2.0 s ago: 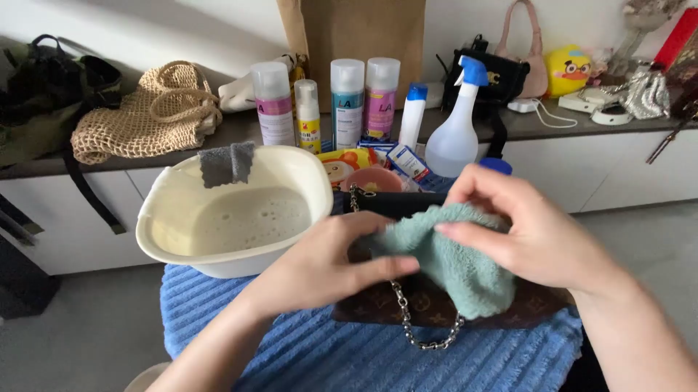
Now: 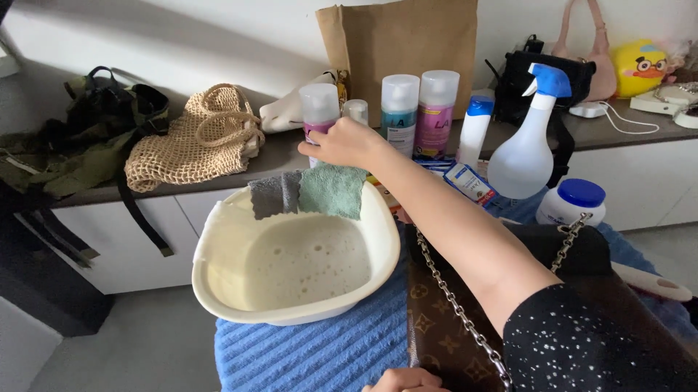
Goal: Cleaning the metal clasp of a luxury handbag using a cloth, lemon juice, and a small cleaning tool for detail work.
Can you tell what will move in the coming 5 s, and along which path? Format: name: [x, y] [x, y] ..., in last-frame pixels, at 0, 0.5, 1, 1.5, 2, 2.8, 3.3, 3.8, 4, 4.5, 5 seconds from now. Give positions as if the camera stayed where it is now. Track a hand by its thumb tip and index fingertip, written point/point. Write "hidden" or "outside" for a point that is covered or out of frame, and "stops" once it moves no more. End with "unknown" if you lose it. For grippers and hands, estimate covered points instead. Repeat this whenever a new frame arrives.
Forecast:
black and brown monogram handbag with chain: hidden [509, 318] [526, 320] [546, 313] [536, 304] [626, 374] [606, 365] [578, 353] [566, 355] [610, 291] [631, 299]
right hand: [332, 134]/[313, 142] [315, 181]/[333, 171] [314, 165]/[309, 165] [513, 191]/[534, 195] [617, 287]/[625, 256] outside unknown

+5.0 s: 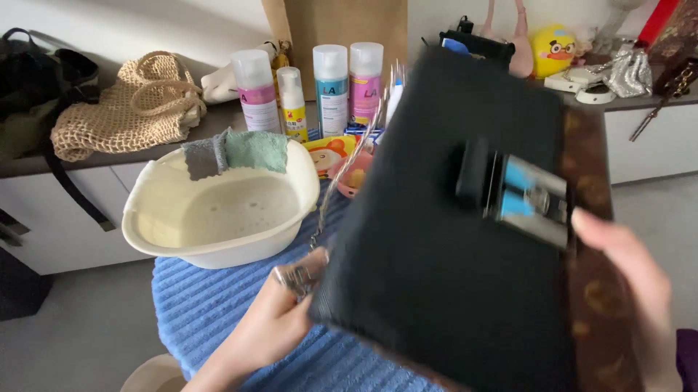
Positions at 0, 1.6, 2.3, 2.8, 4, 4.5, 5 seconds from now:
black and brown monogram handbag with chain: [480, 229] [417, 299] [412, 288] stops
squeezed lemon half: [356, 177] [356, 177] [358, 179] hidden [405, 211] [410, 226] [431, 253]
wooden-handled knife: [502, 234] [502, 234] [483, 220] [492, 230] [457, 141] [424, 162] [410, 155]
left hand: [340, 278]/[357, 257] [283, 330]/[297, 293] [367, 179]/[357, 168] [365, 176]/[364, 165] [421, 239]/[403, 197] [422, 250]/[414, 205] [425, 262]/[428, 206]

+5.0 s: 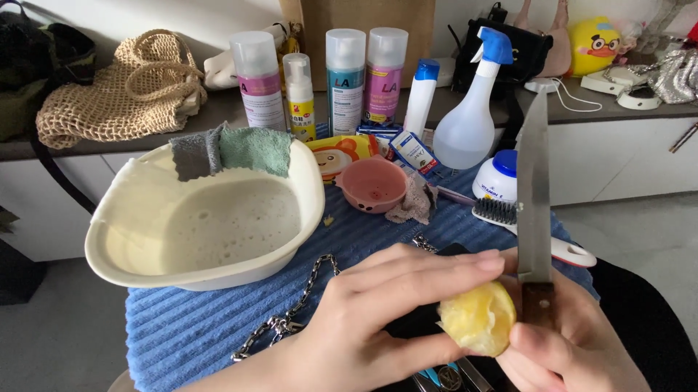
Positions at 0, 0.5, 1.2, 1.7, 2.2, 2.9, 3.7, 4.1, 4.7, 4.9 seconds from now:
squeezed lemon half: [478, 318] [478, 320] [483, 291] [462, 305] [439, 273] [453, 273] [456, 298] [457, 296] [460, 301] [463, 304]
wooden-handled knife: [536, 261] [531, 266] [559, 255] [552, 265] [561, 275] [493, 320] [488, 349] [484, 341] [491, 344] [492, 348]
left hand: [478, 349]/[489, 269] [488, 368]/[478, 279] [466, 323]/[477, 256] [467, 336]/[463, 267] [454, 323]/[436, 241] [440, 325]/[448, 225] [444, 354]/[458, 249] [450, 351]/[462, 248] [456, 356]/[464, 251] [459, 360]/[466, 252]
right hand: [519, 327]/[481, 257] [507, 349]/[484, 275] [512, 308]/[500, 266] [492, 327]/[486, 275] [603, 288]/[479, 274] [510, 325]/[503, 262] [511, 347]/[500, 274] [498, 339]/[496, 269] [507, 328]/[500, 276] [509, 332]/[498, 283]

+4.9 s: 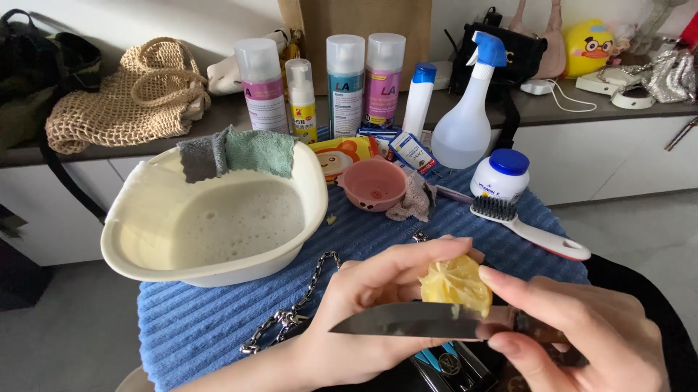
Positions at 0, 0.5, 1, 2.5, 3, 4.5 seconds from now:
wooden-handled knife: [482, 322] [486, 319] [487, 316] [480, 287] [482, 286] [482, 292]
left hand: [453, 335]/[459, 240] [462, 337]/[461, 248] [455, 331]/[451, 253] [463, 324]/[460, 247] [469, 328]/[472, 252] [471, 335]/[478, 254]
right hand: [501, 313]/[490, 269] [497, 312]/[495, 269] [499, 317]/[492, 274] [499, 301]/[488, 263] [502, 306]/[493, 274] [501, 312]/[495, 284]

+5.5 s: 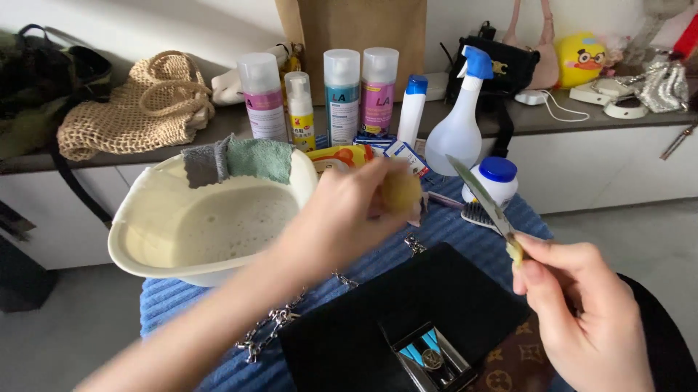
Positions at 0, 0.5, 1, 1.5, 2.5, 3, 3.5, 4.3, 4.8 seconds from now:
squeezed lemon half: [400, 192] [375, 181] [365, 185] stops
wooden-handled knife: [506, 229] [568, 253] [551, 245] [485, 236] [508, 248] [475, 245] [476, 248] stops
small lemon sliver: [515, 253] [582, 285] [558, 271] [492, 258] [389, 222] [412, 245] [428, 271] [459, 291] [506, 268]
left hand: [413, 219]/[410, 170] [371, 194]/[380, 177] [400, 179]/[411, 164] [496, 278]/[487, 278] [392, 230]/[385, 236] [413, 256]/[401, 251] [421, 283]/[416, 274] [415, 279]/[401, 256] [375, 267]/[352, 269]
right hand: [531, 269]/[522, 248] [598, 295]/[585, 270] [575, 277]/[561, 259] [517, 291]/[506, 263] [500, 265]/[513, 224] [470, 247]/[483, 224] [452, 272]/[433, 239] [467, 302]/[451, 280] [517, 269]/[502, 260]

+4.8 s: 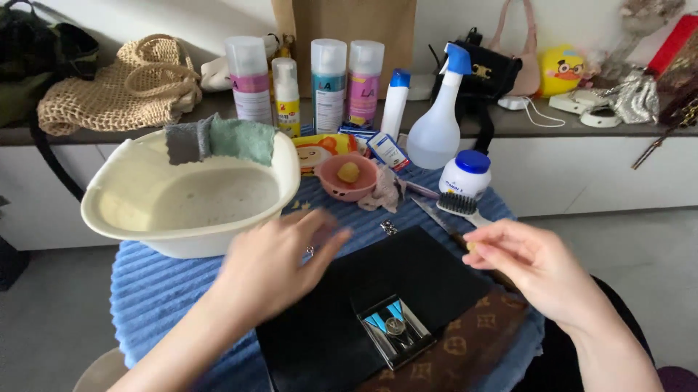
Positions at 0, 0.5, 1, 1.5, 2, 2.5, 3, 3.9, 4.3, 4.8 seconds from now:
black and brown monogram handbag with chain: [393, 316] [394, 316] [392, 294] [434, 287] [405, 247] [416, 225] [403, 226] stops
small lemon sliver: [472, 248] [472, 261] [501, 255] [573, 254] [521, 234] [520, 215] [418, 226] [397, 221] [391, 225] [387, 224]
left hand: [347, 236]/[326, 240] [281, 324]/[242, 357] [282, 329]/[271, 258] [330, 316]/[301, 221] [317, 276]/[278, 181] [355, 235]/[303, 161] [353, 244]/[305, 158] [358, 253]/[310, 166] stops
right hand: [482, 249]/[469, 241] [480, 258]/[465, 256] [507, 256]/[497, 245] [578, 254]/[573, 243] [529, 236]/[528, 224] [525, 218]/[525, 206] [425, 224]/[416, 210] [401, 225]/[404, 225] [398, 226]/[398, 225] [398, 224]/[395, 224]

